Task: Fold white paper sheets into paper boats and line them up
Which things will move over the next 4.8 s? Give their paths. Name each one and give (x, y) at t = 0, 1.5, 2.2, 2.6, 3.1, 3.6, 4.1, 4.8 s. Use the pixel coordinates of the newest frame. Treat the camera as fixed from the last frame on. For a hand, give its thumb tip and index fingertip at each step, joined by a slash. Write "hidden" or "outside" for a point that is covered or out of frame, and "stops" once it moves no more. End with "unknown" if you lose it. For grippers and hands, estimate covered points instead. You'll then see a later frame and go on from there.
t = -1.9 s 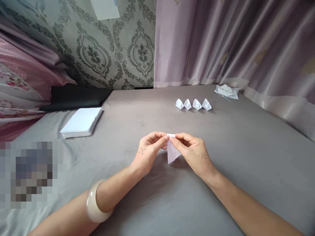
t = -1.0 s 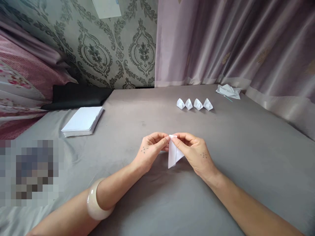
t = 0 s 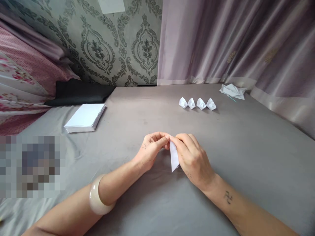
partly folded white paper boat: (174, 155) (183, 136) (180, 138) (179, 138) (181, 133) (179, 135) stops
left hand: (172, 137)/(172, 141) (176, 148)/(171, 130) (174, 144)/(176, 144) (173, 144)/(175, 143) (174, 139)/(170, 140) (173, 137)/(170, 144) (175, 142)/(174, 137) (172, 138)/(169, 139)
right hand: (179, 143)/(170, 140) (187, 126)/(187, 134) (182, 133)/(181, 137) (182, 132)/(183, 138) (186, 127)/(183, 132) (181, 130)/(177, 133) stops

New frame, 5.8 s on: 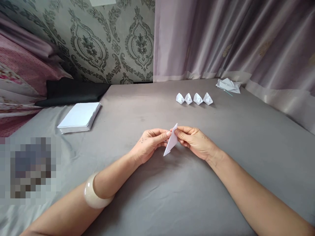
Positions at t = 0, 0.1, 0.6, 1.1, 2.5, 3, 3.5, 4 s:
partly folded white paper boat: (171, 140) (171, 141) (171, 140) (163, 133) (166, 137) (165, 134) (168, 141) (172, 143)
left hand: (171, 133)/(173, 137) (171, 133)/(174, 137) (172, 139)/(174, 137) (164, 137)/(164, 136) (167, 135)/(166, 127) (167, 132)/(167, 123) (171, 134)/(170, 127) (176, 137)/(175, 139)
right hand: (175, 130)/(169, 132) (175, 129)/(169, 132) (173, 131)/(168, 133) (168, 143)/(170, 129) (177, 138)/(167, 127) (179, 141)/(167, 128) (175, 131)/(171, 131) (176, 131)/(175, 136)

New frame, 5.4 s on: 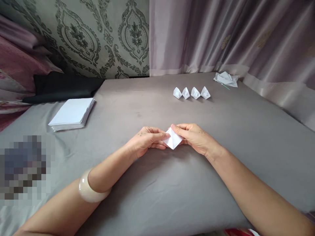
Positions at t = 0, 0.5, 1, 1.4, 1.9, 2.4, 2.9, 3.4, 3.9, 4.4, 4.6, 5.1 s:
partly folded white paper boat: (173, 138) (168, 135) (166, 134) (166, 134) (168, 133) (165, 133) stops
left hand: (172, 135)/(169, 138) (169, 131)/(165, 136) (172, 135)/(167, 137) (172, 134)/(166, 136) (168, 130)/(164, 141) (161, 133)/(165, 135) (162, 134)/(163, 136) (157, 131)/(158, 133) (158, 130)/(158, 133) (159, 130)/(157, 134) (159, 130)/(157, 134) (158, 133)/(163, 137)
right hand: (170, 126)/(168, 134) (169, 131)/(168, 137) (167, 131)/(165, 135) (166, 132)/(165, 135) (166, 126)/(164, 131) (174, 133)/(161, 133) (168, 137)/(163, 134) (170, 129)/(168, 134) (170, 128)/(172, 133) (169, 128)/(174, 135) (170, 128)/(174, 134) (175, 131)/(164, 127)

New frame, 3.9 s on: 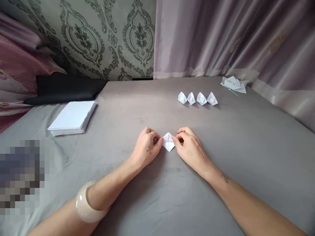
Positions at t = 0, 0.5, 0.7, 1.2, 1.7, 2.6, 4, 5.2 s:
partly folded white paper boat: (169, 142) (169, 142) (169, 142) (169, 142) (166, 142) (172, 146) (165, 138) (163, 136)
left hand: (161, 139)/(160, 142) (162, 139)/(160, 143) (162, 139)/(159, 143) (161, 143)/(166, 146) (148, 148)/(158, 149) (165, 142)/(163, 139) (158, 142)/(159, 143) (157, 139)/(155, 143)
right hand: (174, 137)/(176, 143) (173, 137)/(178, 145) (174, 138)/(179, 144) (179, 141)/(167, 136) (179, 147)/(166, 139) (171, 141)/(168, 141) (171, 143)/(168, 143) (169, 135)/(173, 140)

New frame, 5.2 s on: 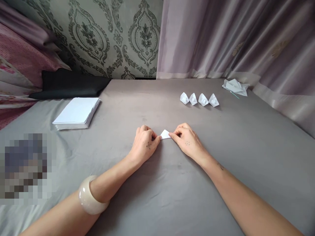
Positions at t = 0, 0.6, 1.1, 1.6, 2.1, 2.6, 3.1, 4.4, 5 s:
left hand: (159, 137)/(157, 141) (159, 139)/(167, 139) (159, 145)/(158, 149) (155, 138)/(158, 141) (163, 139)/(161, 139) (167, 136)/(166, 141) (168, 135)/(164, 145) (168, 133)/(168, 138) (173, 141)/(169, 134)
right hand: (171, 133)/(174, 139) (181, 131)/(178, 133) (171, 145)/(164, 137) (167, 135)/(171, 141) (166, 135)/(167, 132) (167, 136)/(167, 129) (168, 135)/(163, 136) (170, 137)/(168, 132) (170, 137)/(168, 131)

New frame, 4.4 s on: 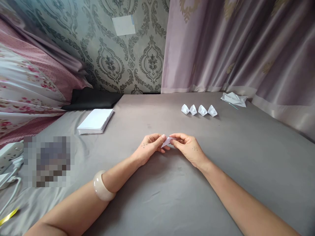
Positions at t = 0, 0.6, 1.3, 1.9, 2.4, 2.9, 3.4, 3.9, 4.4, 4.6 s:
left hand: (168, 136)/(169, 142) (172, 143)/(170, 138) (171, 143)/(168, 135) (168, 144)/(167, 136) (169, 142)/(165, 145) (168, 140)/(164, 142) (170, 139)/(165, 141) (170, 140)/(166, 141) (171, 142)/(165, 143) (167, 138)/(165, 141)
right hand: (170, 140)/(169, 137) (170, 140)/(169, 135) (170, 138)/(166, 138) (170, 141)/(167, 138) (169, 141)/(168, 145) (171, 135)/(167, 140) (167, 141)/(168, 142) (167, 143)/(170, 141) (169, 143)/(168, 145) (173, 141)/(171, 144)

